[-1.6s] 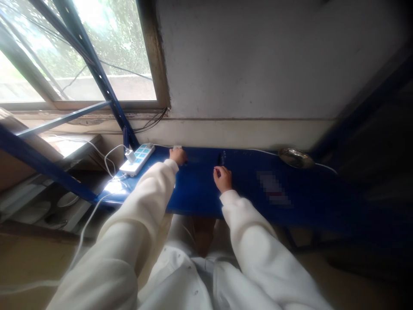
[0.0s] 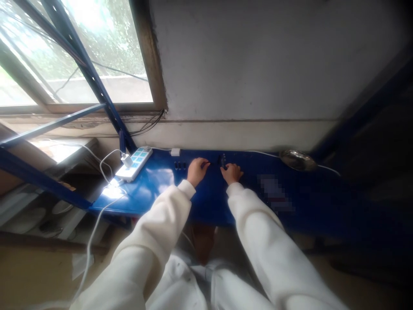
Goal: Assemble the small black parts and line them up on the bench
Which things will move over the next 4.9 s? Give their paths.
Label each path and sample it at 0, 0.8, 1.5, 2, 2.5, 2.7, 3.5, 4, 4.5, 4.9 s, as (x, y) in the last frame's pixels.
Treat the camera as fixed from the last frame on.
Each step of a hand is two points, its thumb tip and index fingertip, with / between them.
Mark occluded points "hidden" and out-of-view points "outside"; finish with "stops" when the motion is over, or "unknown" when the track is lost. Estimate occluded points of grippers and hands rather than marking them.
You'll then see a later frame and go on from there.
small black cap: (210, 164) (207, 163) (208, 165) (195, 161) (188, 163) stops
small black metal-tipped part: (223, 164) (213, 165) (211, 168) (197, 164) (189, 166) stops
small black cap: hidden hidden hidden hidden hidden hidden (219, 161) (217, 161) (204, 169) (203, 168)
left hand: (208, 164)/(208, 162) (205, 162)/(205, 161) (207, 165)/(207, 163) (196, 159)/(197, 159) (188, 161)/(189, 162) (187, 161)/(188, 162) (215, 168)/(220, 156) (216, 162)/(217, 162) (203, 169)/(204, 168) (202, 170)/(204, 169)
right hand: (222, 167)/(225, 167) (214, 168)/(215, 171) (212, 170)/(211, 172) (210, 172)/(213, 166) (213, 174)/(211, 171) (213, 174)/(211, 171) (224, 172)/(221, 169) (227, 170)/(226, 167) (221, 164)/(224, 165) (219, 165)/(219, 166)

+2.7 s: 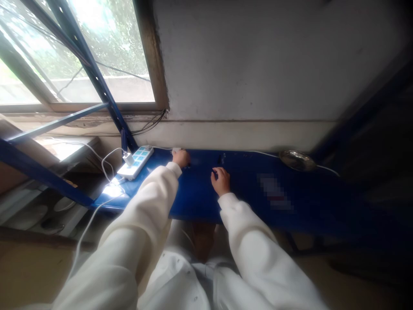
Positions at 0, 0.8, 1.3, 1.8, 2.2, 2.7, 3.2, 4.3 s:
small black cap: hidden (220, 160) (217, 160) (205, 168) (204, 167) (203, 166) (208, 166) (197, 164)
small black metal-tipped part: hidden hidden hidden (222, 162) (220, 162) (209, 167) (211, 168) (198, 166)
left hand: (188, 160)/(189, 161) (216, 167)/(220, 156) (216, 161)/(217, 161) (204, 168)/(205, 167) (203, 169)/(204, 168) (201, 169)/(202, 167) (206, 171)/(209, 164) (187, 166)/(190, 167)
right hand: (213, 173)/(212, 170) (224, 171)/(221, 168) (227, 169)/(226, 166) (221, 163)/(224, 165) (219, 165)/(219, 166) (212, 169)/(212, 171) (213, 169)/(213, 171) (198, 169)/(198, 168)

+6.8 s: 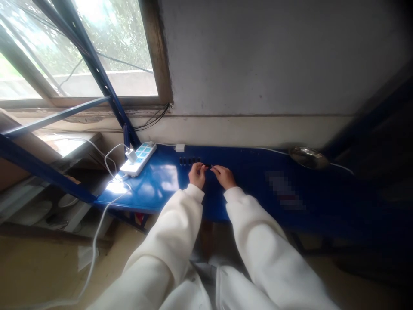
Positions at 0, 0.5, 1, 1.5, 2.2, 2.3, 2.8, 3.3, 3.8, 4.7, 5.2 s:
left hand: (205, 165)/(203, 165) (207, 167)/(206, 166) (209, 167)/(206, 165) (195, 162)/(195, 166) (197, 163)/(199, 171) (197, 164)/(198, 171) (196, 164)/(198, 171) (195, 165)/(197, 171) (195, 164)/(197, 171) (209, 167)/(206, 167) (212, 169)/(210, 170)
right hand: (212, 169)/(211, 169) (216, 166)/(215, 164) (211, 167)/(212, 167) (205, 166)/(205, 166) (220, 167)/(219, 168) (220, 167)/(219, 168) (221, 167)/(219, 168) (219, 168)/(217, 169) (205, 167)/(207, 165) (215, 168)/(212, 166) (218, 165)/(218, 174)

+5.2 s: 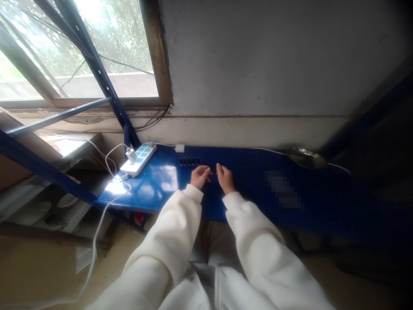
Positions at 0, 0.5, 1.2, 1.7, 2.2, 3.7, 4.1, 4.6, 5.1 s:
small black cap: (210, 172) (204, 170) (207, 170) (208, 171) (215, 162) (226, 156) stops
small black metal-tipped part: (217, 167) (215, 165) (208, 166) (210, 170) (217, 162) (229, 154) stops
left hand: (211, 169)/(209, 169) (204, 164)/(203, 169) (209, 167)/(207, 170) (207, 167)/(207, 170) (203, 166)/(205, 169) (212, 170)/(213, 173) (211, 170)/(212, 174) (197, 164)/(200, 168) (195, 165)/(197, 169)
right hand: (218, 165)/(217, 174) (225, 163)/(221, 172) (208, 172)/(208, 173) (207, 174)/(207, 174) (215, 162)/(218, 164) (227, 158)/(226, 158) (228, 158)/(227, 158) (219, 162)/(217, 161) (198, 166)/(199, 165)

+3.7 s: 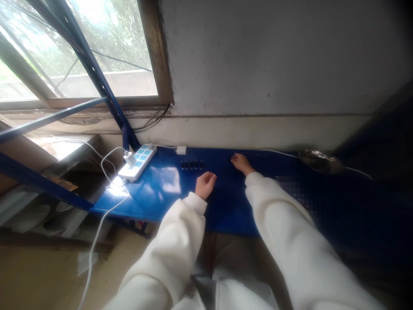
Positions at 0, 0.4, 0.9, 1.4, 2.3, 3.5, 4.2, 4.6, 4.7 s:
small black cap: (201, 163) (201, 163) (201, 163) (201, 163) (209, 170) (213, 174) stops
small black metal-tipped part: (201, 166) (201, 166) (201, 166) (201, 167) (211, 173) (216, 175) (221, 174) (220, 174) (217, 175)
left hand: (216, 175)/(217, 179) (216, 175)/(216, 179) (200, 169)/(203, 173) (198, 169)/(199, 173) (208, 172)/(208, 167) (212, 176)/(212, 175) (214, 173)/(213, 176) (211, 171)/(210, 175) (209, 171)/(208, 172)
right hand: (232, 160)/(231, 160) (233, 161)/(231, 160) (223, 165)/(222, 164) (200, 169)/(202, 169) (213, 174)/(212, 174) (215, 175)/(216, 177) (221, 170)/(221, 177) (220, 170)/(219, 176) (218, 171)/(218, 175)

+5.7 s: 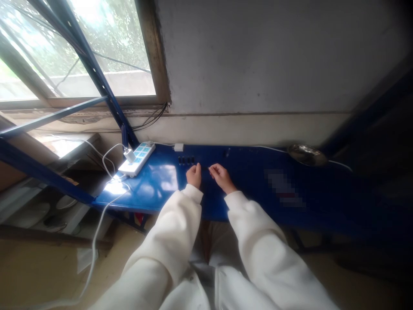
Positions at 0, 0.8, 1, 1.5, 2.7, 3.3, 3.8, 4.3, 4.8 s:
small black cap: hidden hidden hidden hidden (207, 168) (207, 171) (226, 157) stops
small black metal-tipped part: (210, 170) (214, 167) (213, 167) (210, 169) (207, 164) (209, 169) (228, 155) stops
left hand: (200, 163)/(198, 175) (207, 165)/(205, 170) (205, 165)/(203, 172) (200, 164)/(198, 174) (206, 166)/(205, 170) (201, 165)/(203, 167) stops
right hand: (210, 168)/(211, 172) (215, 164)/(215, 173) (214, 165)/(214, 173) (211, 167)/(212, 173) (207, 172)/(207, 171) (208, 171)/(210, 170) (227, 160)/(228, 161) stops

